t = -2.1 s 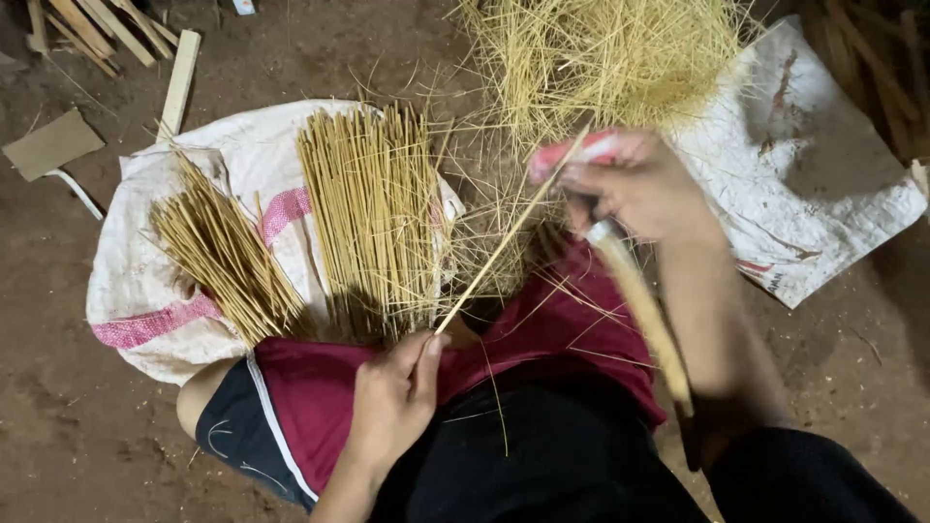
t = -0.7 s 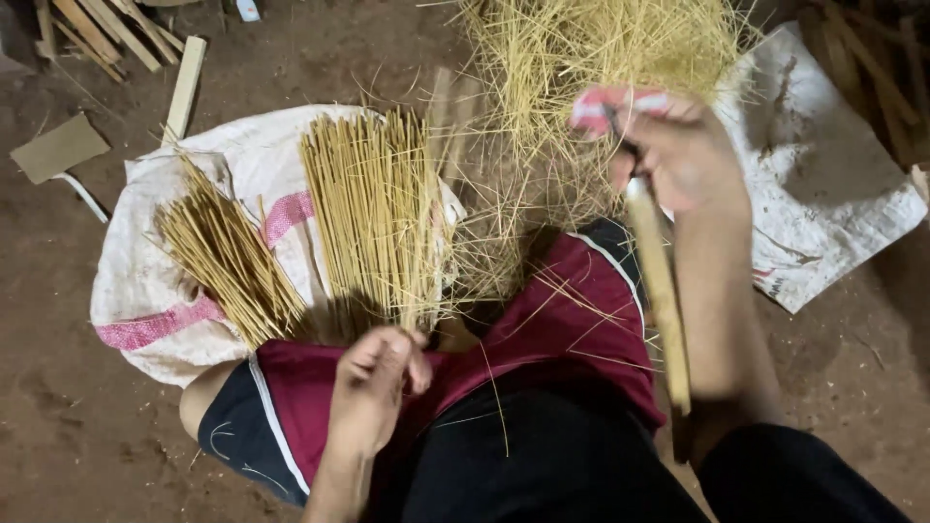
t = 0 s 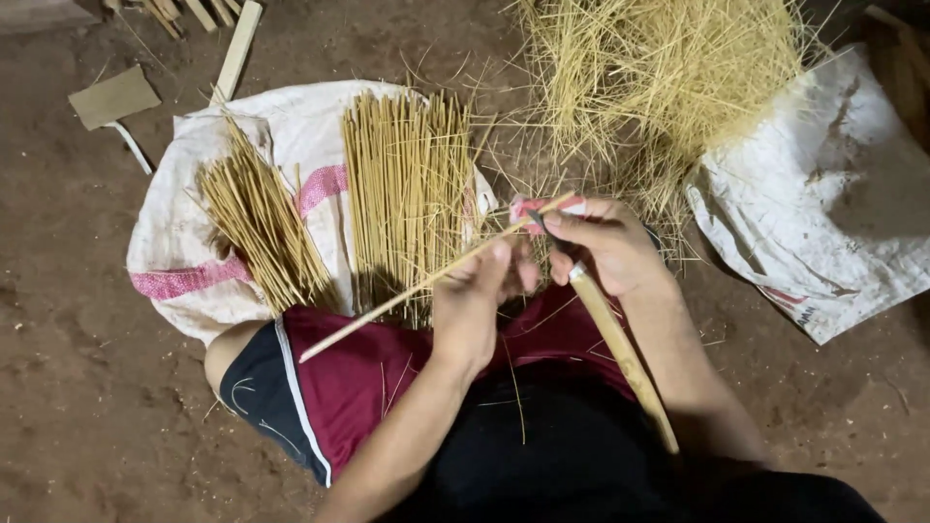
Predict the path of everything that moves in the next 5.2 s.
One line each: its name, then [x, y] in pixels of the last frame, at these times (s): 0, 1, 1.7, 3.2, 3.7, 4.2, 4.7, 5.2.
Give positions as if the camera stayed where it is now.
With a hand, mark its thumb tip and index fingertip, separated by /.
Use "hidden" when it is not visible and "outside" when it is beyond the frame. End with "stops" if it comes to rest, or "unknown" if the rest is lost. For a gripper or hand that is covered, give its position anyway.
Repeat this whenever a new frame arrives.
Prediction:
knife with long wooden handle: [610, 330] [704, 262] [630, 333] [673, 293] [670, 298] [663, 272] [478, 293] [423, 312]
thin bamboo stick: [437, 276] [476, 259] [517, 245] [474, 263] [464, 266] [432, 254] hidden hidden
left hand: [504, 241]/[526, 242] [429, 306]/[425, 295] [463, 292]/[461, 290] [449, 290]/[448, 290] [443, 292]/[440, 290] [413, 290]/[415, 291] [268, 248]/[273, 250] [256, 269]/[252, 275]
right hand: [556, 220]/[538, 215] [714, 106]/[699, 95] [569, 219]/[545, 196] [654, 151]/[630, 118] [642, 162]/[613, 130] [634, 129]/[618, 111] [354, 211]/[353, 201] [299, 262]/[312, 259]

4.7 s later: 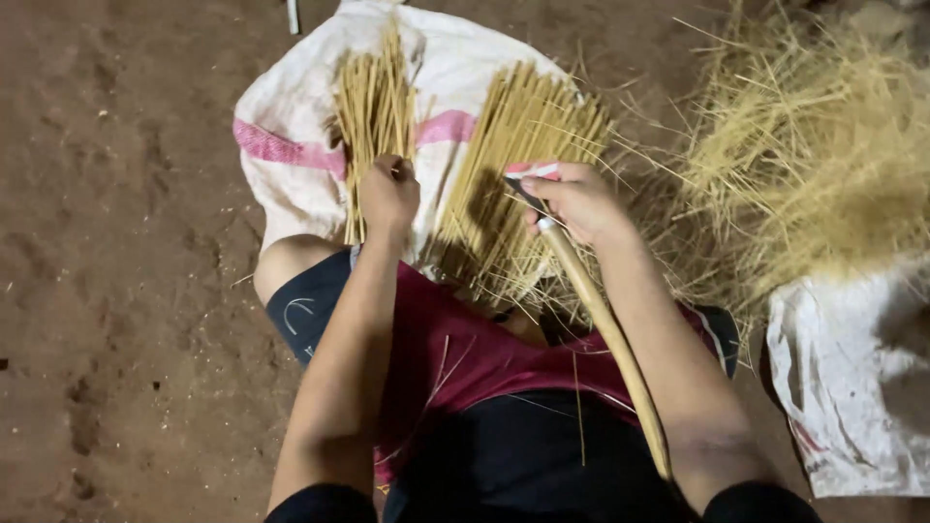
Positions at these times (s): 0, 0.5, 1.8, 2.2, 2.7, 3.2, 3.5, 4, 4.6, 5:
knife with long wooden handle: [603, 317] [521, 302] [717, 412] [778, 471] [782, 468] [892, 459] [767, 481] [764, 483] [825, 480] [810, 457]
thin bamboo stick: hidden hidden [738, 228] [843, 319] [752, 299] [708, 285] [797, 322] [794, 304] [773, 294] [786, 313]
left hand: [403, 166]/[402, 169] [359, 174]/[350, 177] [636, 263]/[644, 258] [693, 340]/[704, 332] [649, 349]/[658, 350] [597, 347]/[604, 338] [668, 356]/[677, 356] [660, 359]/[669, 375] [647, 349]/[658, 350] [657, 361]/[664, 362]
right hand: [527, 180]/[522, 167] [426, 195]/[433, 197] [729, 275]/[730, 251] [755, 348]/[745, 319] [796, 325]/[784, 299] outside [735, 368]/[717, 338] [721, 370]/[712, 332] [826, 332]/[816, 306] [809, 316]/[799, 290]

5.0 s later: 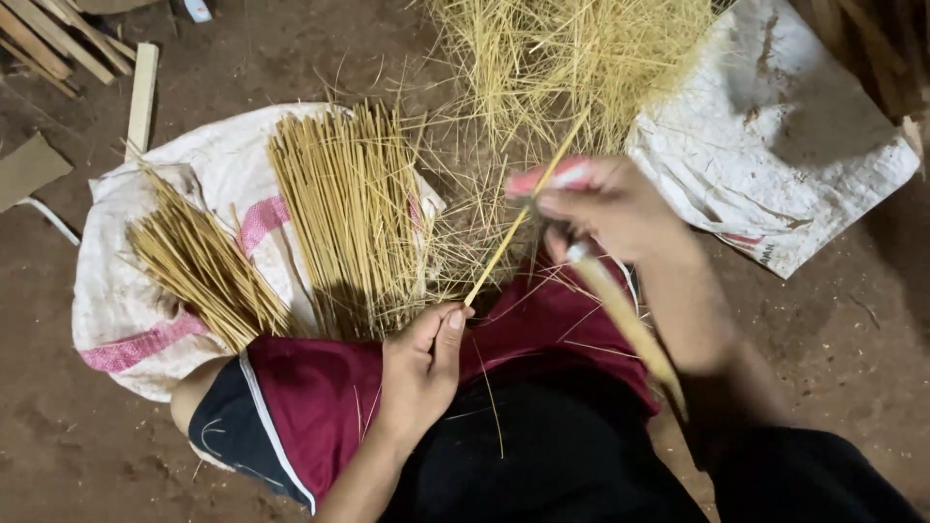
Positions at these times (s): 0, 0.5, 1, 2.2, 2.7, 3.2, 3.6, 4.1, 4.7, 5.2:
knife with long wooden handle: [618, 307] [624, 314] [672, 258] [614, 302] [641, 285] [621, 287] [591, 326] [567, 338] stops
thin bamboo stick: [526, 209] [529, 212] [504, 236] [466, 253] [470, 271] [463, 273] [476, 262] [450, 274] stops
left hand: [462, 319]/[472, 313] [463, 321]/[484, 331] [437, 338]/[443, 328] [424, 288]/[420, 277] [426, 316]/[427, 304] [416, 314]/[417, 308] [437, 311]/[435, 309] [433, 303]/[431, 295] [436, 300]/[438, 294] [432, 296]/[434, 292]
right hand: [541, 199]/[519, 186] [544, 206]/[518, 176] [638, 111]/[616, 93] [561, 190]/[535, 173] [583, 158]/[558, 148] [560, 178]/[538, 159] [519, 233]/[494, 220] [485, 250]/[462, 241] [493, 239]/[463, 224] [487, 241]/[456, 223]

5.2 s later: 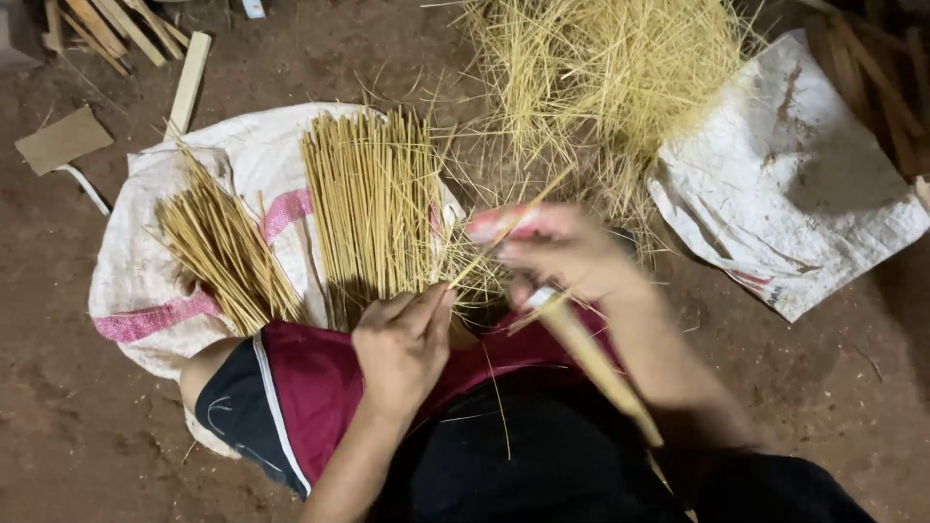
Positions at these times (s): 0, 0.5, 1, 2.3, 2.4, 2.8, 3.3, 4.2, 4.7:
knife with long wooden handle: [583, 347] [656, 281] [567, 346] [569, 357] [567, 362] [619, 318] [627, 297] [469, 301] [446, 305]
thin bamboo stick: [465, 272] [417, 286] [349, 270] [471, 277] [477, 277] [442, 290] [436, 291] hidden hidden
left hand: [446, 293]/[448, 290] [403, 322]/[410, 319] [401, 250]/[406, 241] [455, 305]/[453, 295] [459, 304]/[457, 296] [420, 308]/[421, 304] [411, 318]/[404, 312] [285, 289]/[292, 290] [283, 275]/[264, 295]
right hand: [506, 244]/[477, 224] [643, 136]/[624, 118] [506, 256]/[491, 252] [503, 267]/[479, 249] [498, 281]/[472, 260] [559, 206]/[544, 186] [574, 163]/[555, 145] [371, 238]/[367, 233] [341, 249]/[340, 244]

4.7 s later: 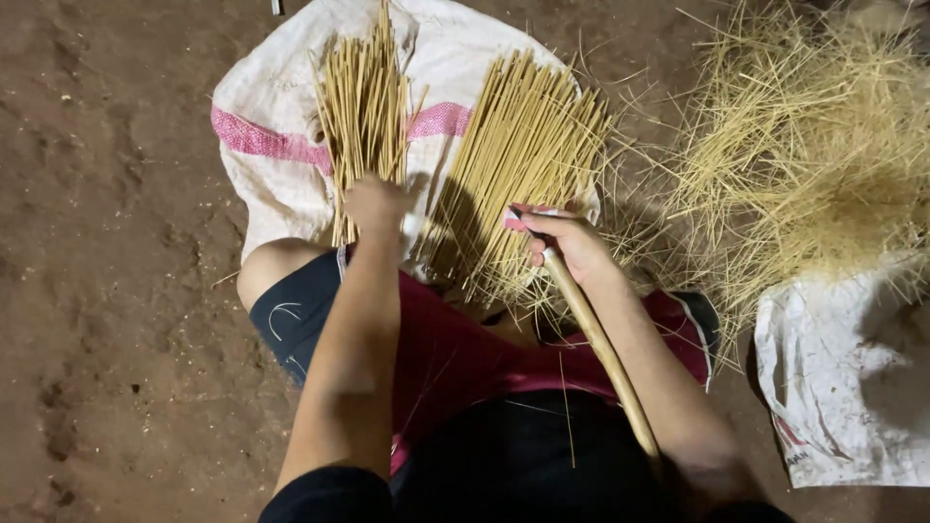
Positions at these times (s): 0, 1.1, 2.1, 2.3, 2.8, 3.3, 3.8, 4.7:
knife with long wooden handle: [596, 331] [658, 366] [785, 470] [760, 480] [754, 486] [820, 470] [743, 480] [760, 452]
thin bamboo stick: hidden [587, 123] [736, 299] [757, 324] [772, 298] [759, 321] [765, 318] [615, 345]
left hand: [411, 187]/[381, 193] [515, 205]/[526, 210] [624, 365]/[634, 373] [621, 382]/[631, 387] [632, 384]/[642, 384] [613, 391]/[625, 393] [630, 379]/[636, 364] [711, 400]/[717, 407]
right hand: [526, 217]/[520, 208] [634, 242]/[622, 229] [699, 370]/[680, 344] [738, 355]/[719, 336] [705, 383]/[684, 349] [809, 328]/[801, 309] [699, 372]/[681, 348] [762, 324]/[746, 305]

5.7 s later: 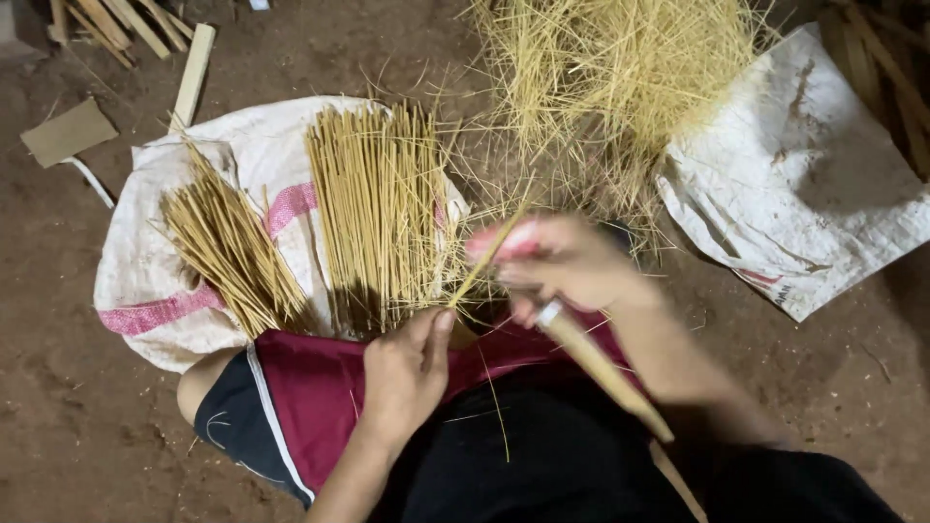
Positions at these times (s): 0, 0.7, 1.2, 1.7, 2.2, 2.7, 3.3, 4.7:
knife with long wooden handle: [590, 356] [582, 352] [584, 356] [642, 293] [604, 319] [576, 340] [586, 319] [626, 288]
thin bamboo stick: [472, 276] [519, 224] [512, 224] [514, 247] [516, 225] [195, 332] [467, 259] [453, 288]
left hand: [444, 317]/[452, 314] [453, 331]/[466, 343] [455, 327]/[477, 342] [436, 359]/[452, 371] [444, 337]/[456, 340] [341, 261]/[342, 243] [410, 326]/[410, 322] [430, 323]/[431, 318]
right hand: [505, 267]/[478, 245] [495, 280]/[471, 273] [497, 288]/[474, 281] [573, 174]/[552, 167] [527, 222]/[509, 216] [513, 241]/[483, 229] [533, 217]/[518, 206] [586, 161]/[563, 144]

